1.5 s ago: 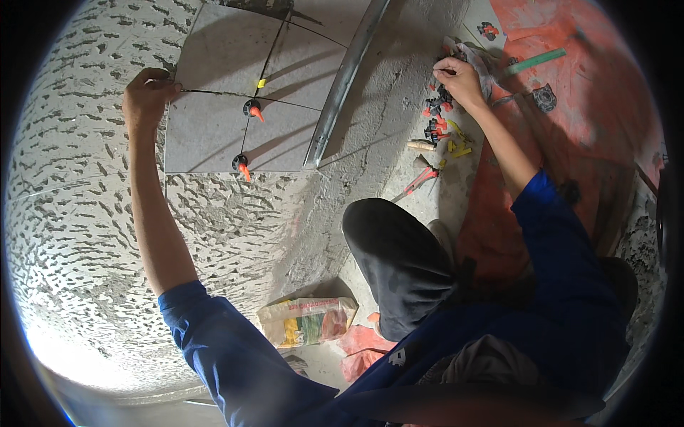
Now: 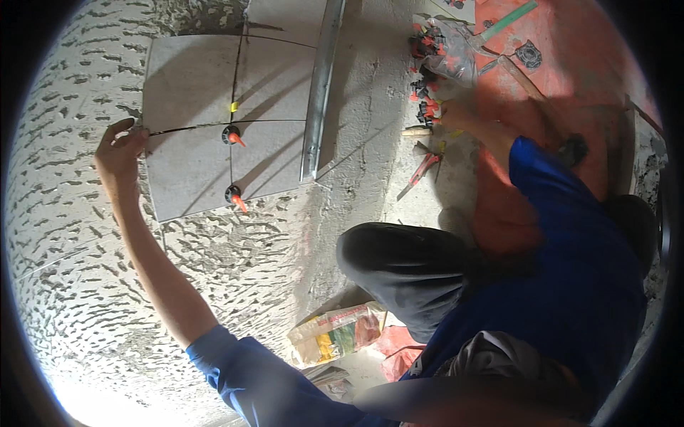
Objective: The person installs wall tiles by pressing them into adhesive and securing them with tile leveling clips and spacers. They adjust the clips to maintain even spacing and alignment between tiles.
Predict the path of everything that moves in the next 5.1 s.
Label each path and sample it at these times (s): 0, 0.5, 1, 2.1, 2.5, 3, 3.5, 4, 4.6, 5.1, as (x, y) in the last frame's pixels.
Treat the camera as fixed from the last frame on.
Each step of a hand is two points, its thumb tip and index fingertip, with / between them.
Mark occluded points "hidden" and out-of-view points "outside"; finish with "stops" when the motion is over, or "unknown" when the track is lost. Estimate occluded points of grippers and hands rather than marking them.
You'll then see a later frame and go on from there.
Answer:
yellow plastic tile wedge: (233, 107) (233, 107) (233, 107) (233, 107) (233, 107) (233, 107) (233, 103) (232, 102) (255, 8) (354, 18)
left hand: (142, 133)/(132, 122) (140, 134)/(129, 124) (135, 138)/(124, 131) (131, 139)/(125, 133) (141, 133)/(132, 123) (167, 117)/(137, 107) (176, 114)/(132, 104) (224, 113)/(222, 57) (218, 120)/(220, 57) (208, 120)/(214, 59)
right hand: (442, 121)/(443, 117) (437, 99)/(436, 92) (437, 96)/(437, 96) (423, 94)/(417, 91) (432, 98)/(428, 97) (287, 102)/(288, 85) (236, 110)/(243, 101) (240, 107)/(241, 101) (249, 14)/(254, 8) (352, 17)/(358, 20)

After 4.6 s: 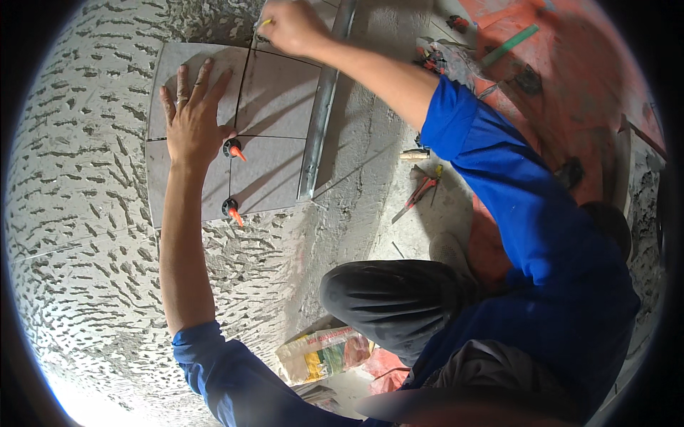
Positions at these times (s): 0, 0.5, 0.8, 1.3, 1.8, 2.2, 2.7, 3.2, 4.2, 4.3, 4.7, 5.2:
yellow plastic tile wedge: (265, 22) (361, 39) (412, 124) (386, 126) (277, 82) (252, 107) (256, 109) (285, 125) (276, 124) (277, 125) (282, 124) (299, 117)
right hand: (259, 28)/(264, 22) (358, 38)/(364, 41) (427, 125)/(430, 123) (393, 132)/(396, 128) (284, 88)/(286, 92) (260, 111)/(257, 103) (257, 113)/(263, 109) (288, 128)/(294, 122) (277, 127)/(278, 119) (279, 127)/(281, 119) (287, 131)/(285, 122) (301, 123)/(300, 121)

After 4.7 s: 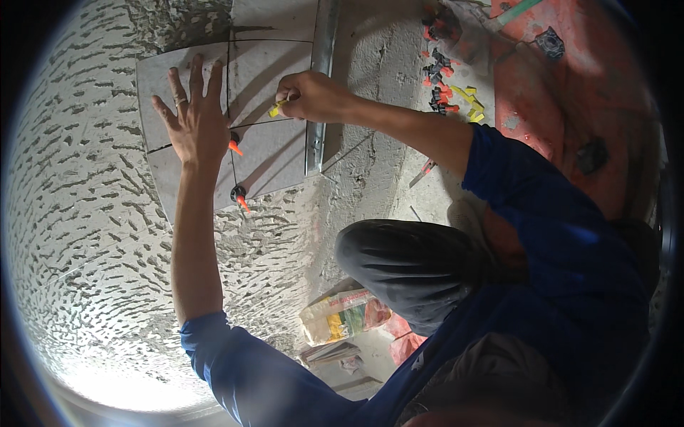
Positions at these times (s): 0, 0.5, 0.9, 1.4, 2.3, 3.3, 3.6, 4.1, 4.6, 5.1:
yellow plastic tile wedge: (276, 109) (295, 99) (303, 84) (266, 86) (237, 107) (422, 133) (419, 128) (414, 119) (408, 110) (486, 128)
left hand: (218, 117)/(218, 62) (221, 107)/(222, 63) (227, 103)/(225, 51) (224, 109)/(203, 60) unknown
right hand: (283, 114)/(282, 103) (297, 104)/(297, 100) (306, 86)/(307, 80) (271, 87)/(275, 83) (242, 103)/(242, 101) (423, 136)/(422, 132) (428, 120)/(430, 118) (412, 96)/(416, 99) (415, 113)/(416, 108) (481, 136)/(484, 129)

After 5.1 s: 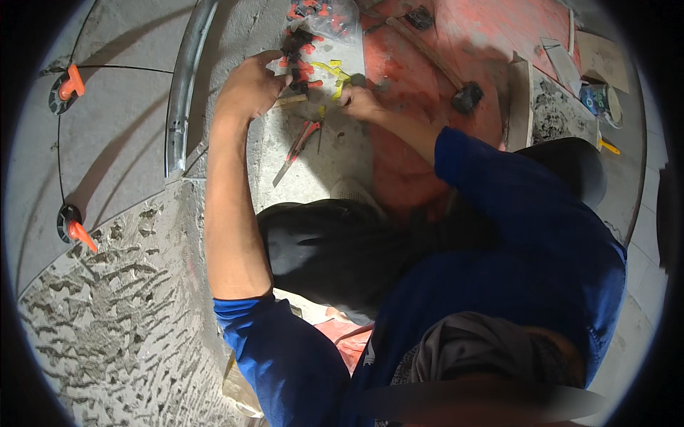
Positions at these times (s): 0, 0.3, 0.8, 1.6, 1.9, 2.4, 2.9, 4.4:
yellow plastic tile wedge: (346, 101) hidden hidden (272, 54) (253, 28) (111, 24) (90, 50) hidden
left hand: (288, 78)/(279, 56) (306, 72)/(300, 47) (290, 71)/(276, 53) (258, 56)/(254, 61) (236, 29)/(235, 37) (253, 29)/(250, 38) (267, 26)/(260, 31) (377, 198)/(368, 153)
right hand: (342, 111)/(344, 104) (337, 110)/(336, 101) (317, 87)/(320, 76) (290, 64)/(280, 58) (268, 24)/(261, 20) (126, 11)/(137, 8) (99, 35)/(112, 32) unknown

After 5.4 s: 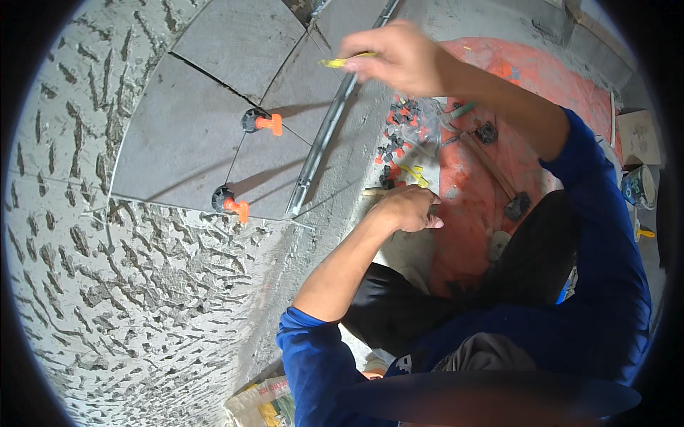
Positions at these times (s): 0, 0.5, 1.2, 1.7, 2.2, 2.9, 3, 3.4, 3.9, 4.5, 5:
yellow plastic tile wedge: (338, 63) (269, 94) (212, 36) hidden hidden (239, 68) (235, 70) (228, 72) (283, 99) (565, 79) (588, 235)
left hand: (439, 227)/(435, 201) (439, 232)/(440, 203) (438, 231)/(439, 199) (428, 239)/(431, 208) (445, 229)/(442, 200) (438, 230)/(437, 198) (439, 230)/(439, 197) (441, 229)/(442, 196) (442, 231)/(441, 200) (423, 241)/(428, 203) (429, 225)/(440, 196)
right hand: (355, 66)/(350, 63) (280, 93)/(284, 93) (221, 35)/(225, 38) unknown

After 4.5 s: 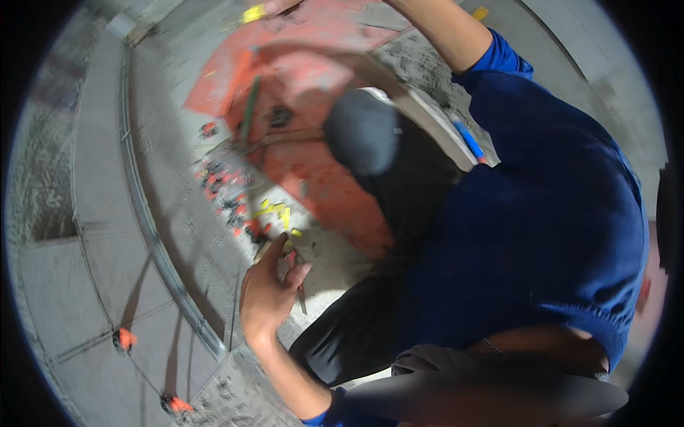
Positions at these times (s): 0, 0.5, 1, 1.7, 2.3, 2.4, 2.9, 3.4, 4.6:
yellow plastic tile wedge: (253, 14) (436, 78) (370, 91) (125, 221) (125, 234) (126, 235) (129, 239) (186, 248) (296, 238)
left hand: (308, 268)/(280, 237) (300, 250)/(284, 219) (116, 281)/(96, 277) (98, 315)/(68, 259) (97, 315)/(73, 250) (98, 313)/(74, 249) (100, 307)/(77, 244) (103, 318)/(71, 250) (79, 317)/(65, 256)
right hand: outside/(252, 8) (447, 79)/(446, 76) (69, 91)/(62, 86) (131, 257)/(132, 260) (136, 272)/(136, 273) (137, 270)/(137, 272) (144, 265)/(143, 267) (199, 268)/(187, 264) (274, 205)/(270, 206)

